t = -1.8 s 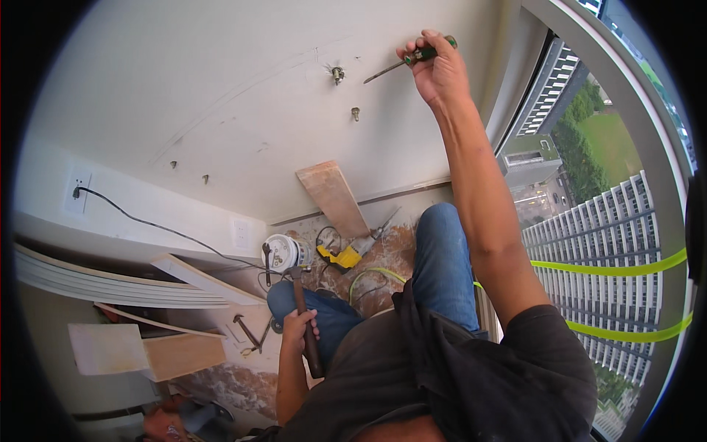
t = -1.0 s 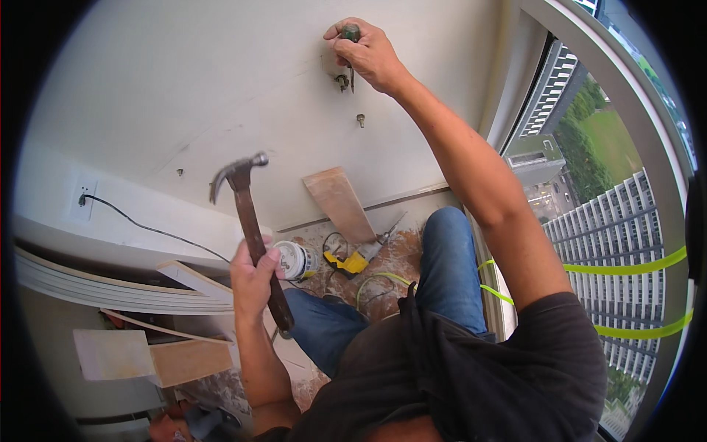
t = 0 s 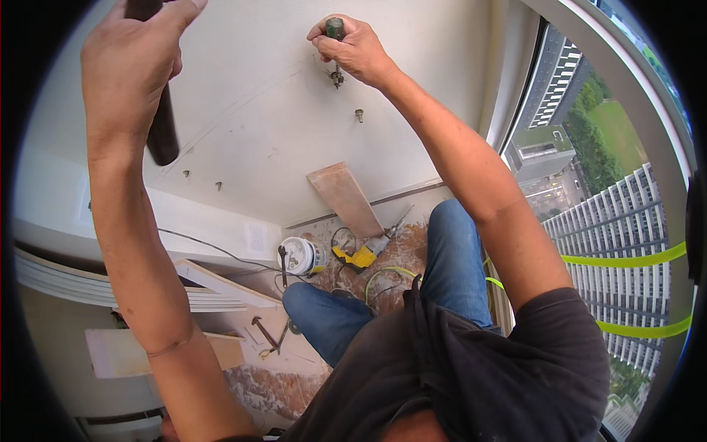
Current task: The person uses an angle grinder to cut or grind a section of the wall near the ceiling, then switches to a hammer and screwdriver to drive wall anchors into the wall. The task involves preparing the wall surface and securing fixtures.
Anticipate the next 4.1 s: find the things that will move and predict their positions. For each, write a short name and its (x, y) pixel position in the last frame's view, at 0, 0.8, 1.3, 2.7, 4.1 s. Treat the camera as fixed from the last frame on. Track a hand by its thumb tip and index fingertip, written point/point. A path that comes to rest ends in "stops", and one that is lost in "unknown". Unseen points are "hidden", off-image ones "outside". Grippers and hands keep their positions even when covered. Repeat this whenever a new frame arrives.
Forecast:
claw hammer with brown wooden handle: (149, 55) (165, 45) (185, 62) (219, 35) (263, 24)
green-handled screwdriver: (336, 44) (340, 37) (342, 33) (350, 33) (354, 35)
left hand: (196, 5)/(183, 16) (208, 40)/(192, 53) (237, 39)/(214, 50) (267, 38)/(242, 43) (279, 46)/(256, 45)
right hand: (315, 42)/(314, 44) (315, 24)/(316, 27) (316, 19)/(320, 22) (333, 13)/(336, 21) (337, 9)/(341, 18)

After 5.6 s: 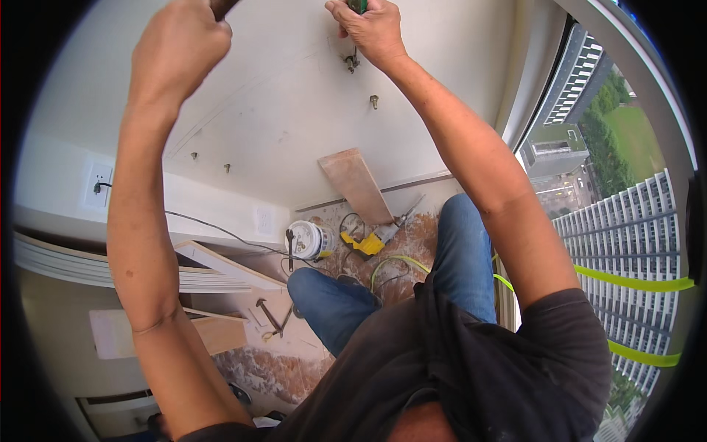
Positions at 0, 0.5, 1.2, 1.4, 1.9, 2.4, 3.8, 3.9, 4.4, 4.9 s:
claw hammer with brown wooden handle: (221, 8) (178, 71) (194, 69) (225, 70) (343, 243) (319, 296) stops
green-handled screwdriver: (357, 20) (366, 23) (378, 76) (413, 123) (478, 202) (387, 89) (416, 85) (418, 102) (463, 207) (455, 182)
left hand: (223, 8)/(207, 11) outside (259, 6)/(250, 9) (267, 107)/(251, 110) (355, 243)/(352, 247) (327, 287)/(325, 291) (321, 281)/(323, 287) (321, 280)/(323, 286) (321, 280)/(324, 286) (328, 284)/(327, 288)
right hand: (330, 4)/(342, 16) (339, 5)/(348, 14) (360, 47)/(366, 52) (406, 91)/(410, 97) (452, 193)/(462, 190) (350, 64)/(366, 80) (370, 66)/(390, 62) (389, 105)/(406, 95) (454, 199)/(460, 201) (445, 181)/(451, 177)

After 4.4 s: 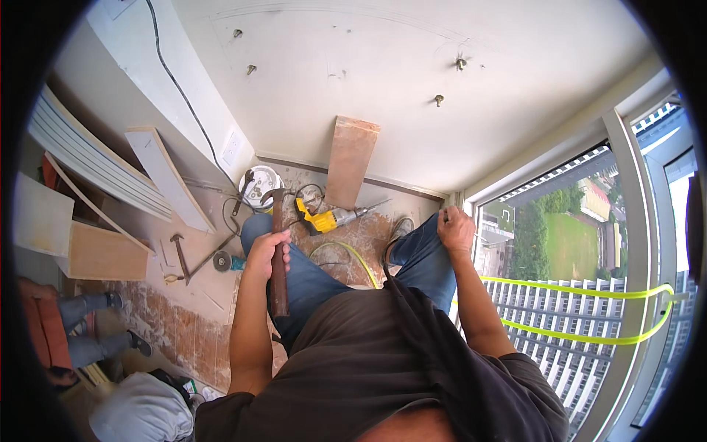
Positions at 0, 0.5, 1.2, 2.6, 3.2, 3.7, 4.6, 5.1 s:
claw hammer with brown wooden handle: (278, 245) (283, 248) (282, 250) (275, 247) (351, 190) (395, 182) (418, 167) (426, 198)
green-handled screwdriver: (449, 221) (451, 198) (450, 104) (472, 170) (469, 93) (469, 93) (462, 99) (464, 96)
left hand: (288, 232)/(286, 240) (298, 239)/(291, 243) (296, 237)/(292, 243) (289, 241)/(284, 244) (358, 211)/(350, 205) (394, 208)/(382, 195) (405, 178)/(399, 160) (415, 202)/(415, 174)
right hand: (443, 211)/(447, 215) (444, 193)/(449, 192) (462, 63)/(459, 68) (478, 169)/(463, 177) (471, 92)/(456, 104) (472, 91)/(455, 103) (465, 89)/(452, 101) (467, 86)/(454, 99)

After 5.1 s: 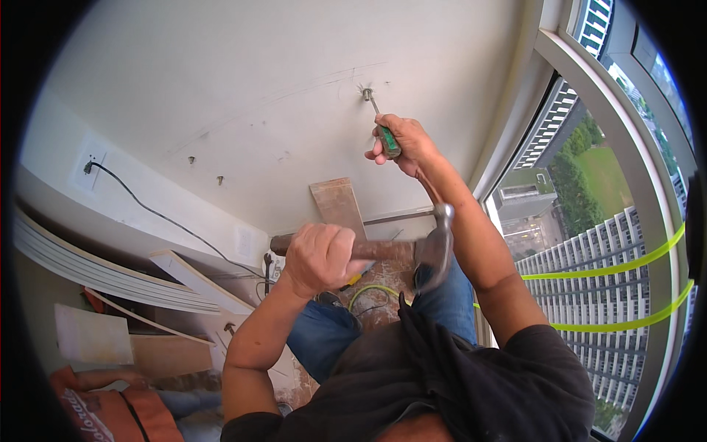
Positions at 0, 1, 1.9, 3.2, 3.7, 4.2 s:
claw hammer with brown wooden handle: (373, 250) (352, 222) (367, 257) (322, 273) (320, 271) (384, 264)
green-handled screwdriver: (382, 125) (379, 122) (377, 130) (394, 92) (407, 88) (404, 102)
left hand: (369, 256)/(349, 237) (351, 229)/(331, 214) (371, 267)/(350, 252) (347, 295)/(345, 291) (345, 292)/(342, 289) (379, 287)/(368, 282)
right hand: (378, 114)/(376, 132) (373, 111)/(373, 129) (369, 115)/(369, 133) (388, 98)/(390, 90) (397, 83)/(401, 81) (391, 102)/(398, 96)

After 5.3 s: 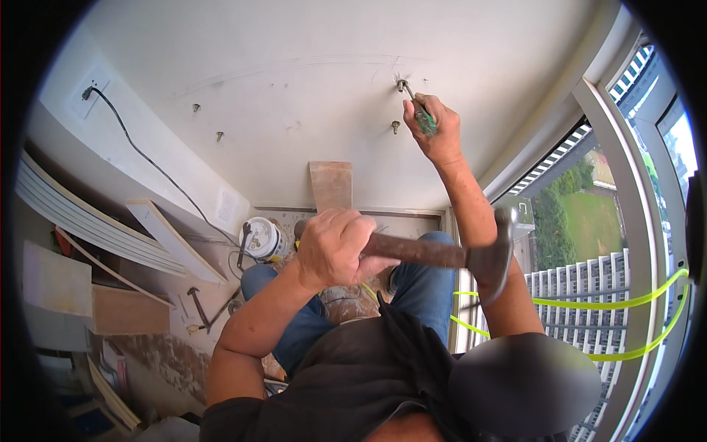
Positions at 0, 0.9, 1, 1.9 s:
claw hammer with brown wooden handle: (414, 251) (383, 257) (378, 252) (400, 243)
left hand: (399, 260)/(368, 230) (373, 279)/(356, 261) (369, 276)/(352, 261) (383, 253)/(357, 228)

